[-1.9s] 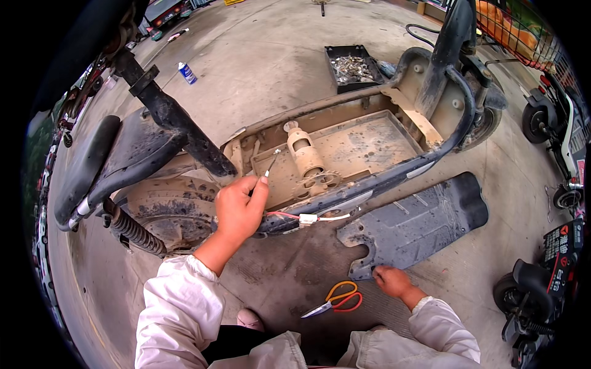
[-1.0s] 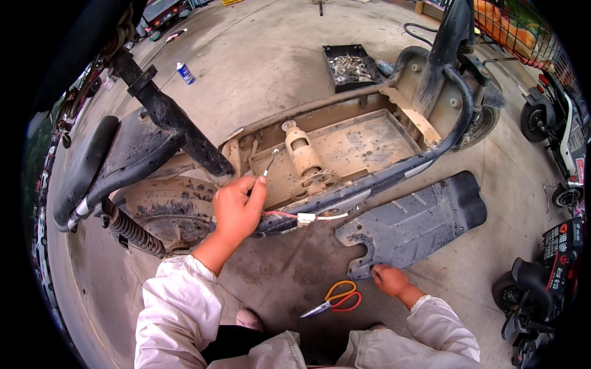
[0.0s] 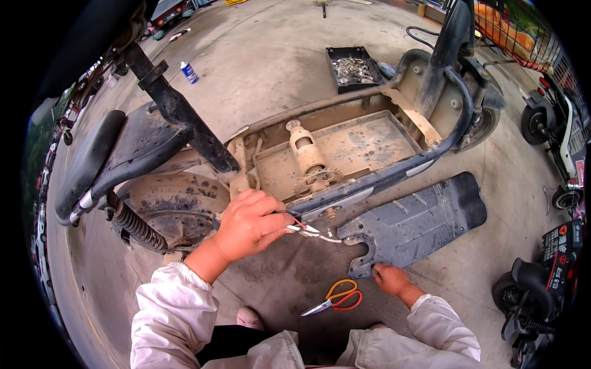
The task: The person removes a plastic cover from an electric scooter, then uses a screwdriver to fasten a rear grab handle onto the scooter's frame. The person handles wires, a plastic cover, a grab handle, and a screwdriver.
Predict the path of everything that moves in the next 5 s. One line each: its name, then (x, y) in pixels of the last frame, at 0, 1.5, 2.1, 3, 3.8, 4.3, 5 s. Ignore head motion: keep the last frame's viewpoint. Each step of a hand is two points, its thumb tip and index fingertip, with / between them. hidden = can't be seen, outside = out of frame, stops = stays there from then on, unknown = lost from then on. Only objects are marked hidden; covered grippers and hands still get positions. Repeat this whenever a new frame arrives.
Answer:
red and white wires with white connector: (303, 228) (288, 213) (293, 212) (300, 215) stops
left hand: (288, 230)/(289, 219) (261, 143)/(257, 143) (269, 167)/(267, 161) (271, 281)/(279, 271) (210, 326)/(211, 321) (218, 329)/(219, 323) (220, 328)/(222, 325)
right hand: (377, 275)/(377, 273) (379, 286)/(380, 282) (379, 286)/(381, 283) (379, 287)/(382, 283) (373, 285)/(375, 284) stops

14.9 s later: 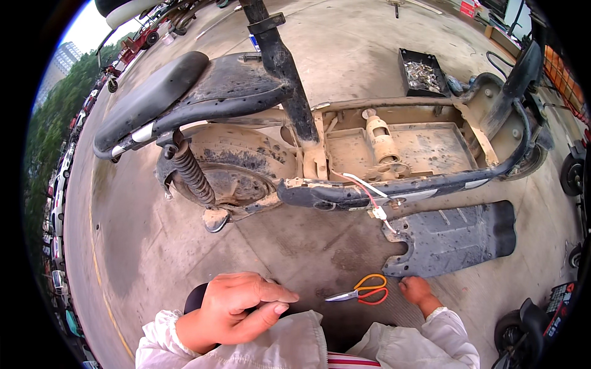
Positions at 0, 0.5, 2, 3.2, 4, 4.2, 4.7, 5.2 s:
left hand: (285, 307)/(293, 299) (281, 305)/(286, 299) (278, 298)/(278, 297) (270, 298)/(267, 294) (268, 298)/(269, 289) (268, 295)/(269, 286) (268, 288)/(271, 279) (272, 287)/(276, 278)

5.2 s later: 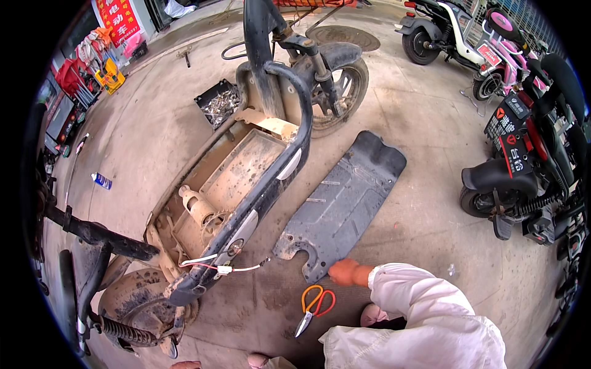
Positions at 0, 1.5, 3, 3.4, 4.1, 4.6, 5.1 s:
left hand: outside/(197, 363) outside/(200, 364) (203, 367)/(204, 362) (213, 363)/(211, 357) outside/(211, 368) stops
right hand: (333, 280)/(337, 277) (334, 279)/(338, 276) (338, 279)/(342, 276) (342, 275)/(347, 272) stops

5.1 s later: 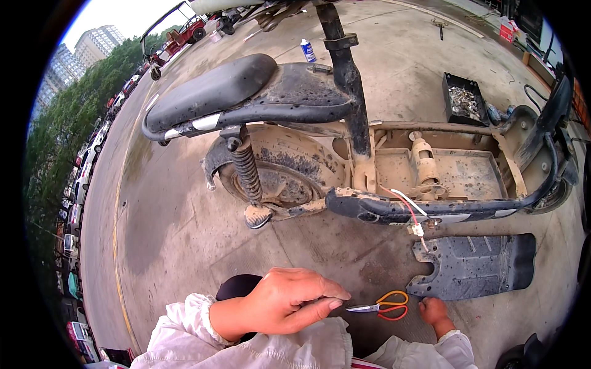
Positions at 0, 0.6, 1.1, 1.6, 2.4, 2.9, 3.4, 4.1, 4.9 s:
left hand: (335, 304)/(345, 296) (336, 305)/(348, 298) (336, 306)/(346, 297) (288, 251)/(293, 241) (235, 224)/(231, 222) (233, 158)/(228, 139) (227, 150)/(230, 136) (132, 150)/(131, 145) (141, 123)/(142, 111)
right hand: (420, 305)/(424, 306) (420, 305)/(424, 306) (420, 305)/(424, 306) (422, 307)/(425, 307) (422, 311)/(425, 309) (425, 311)/(426, 310) (423, 310)/(426, 309) (444, 296)/(449, 290) (433, 291)/(444, 292)

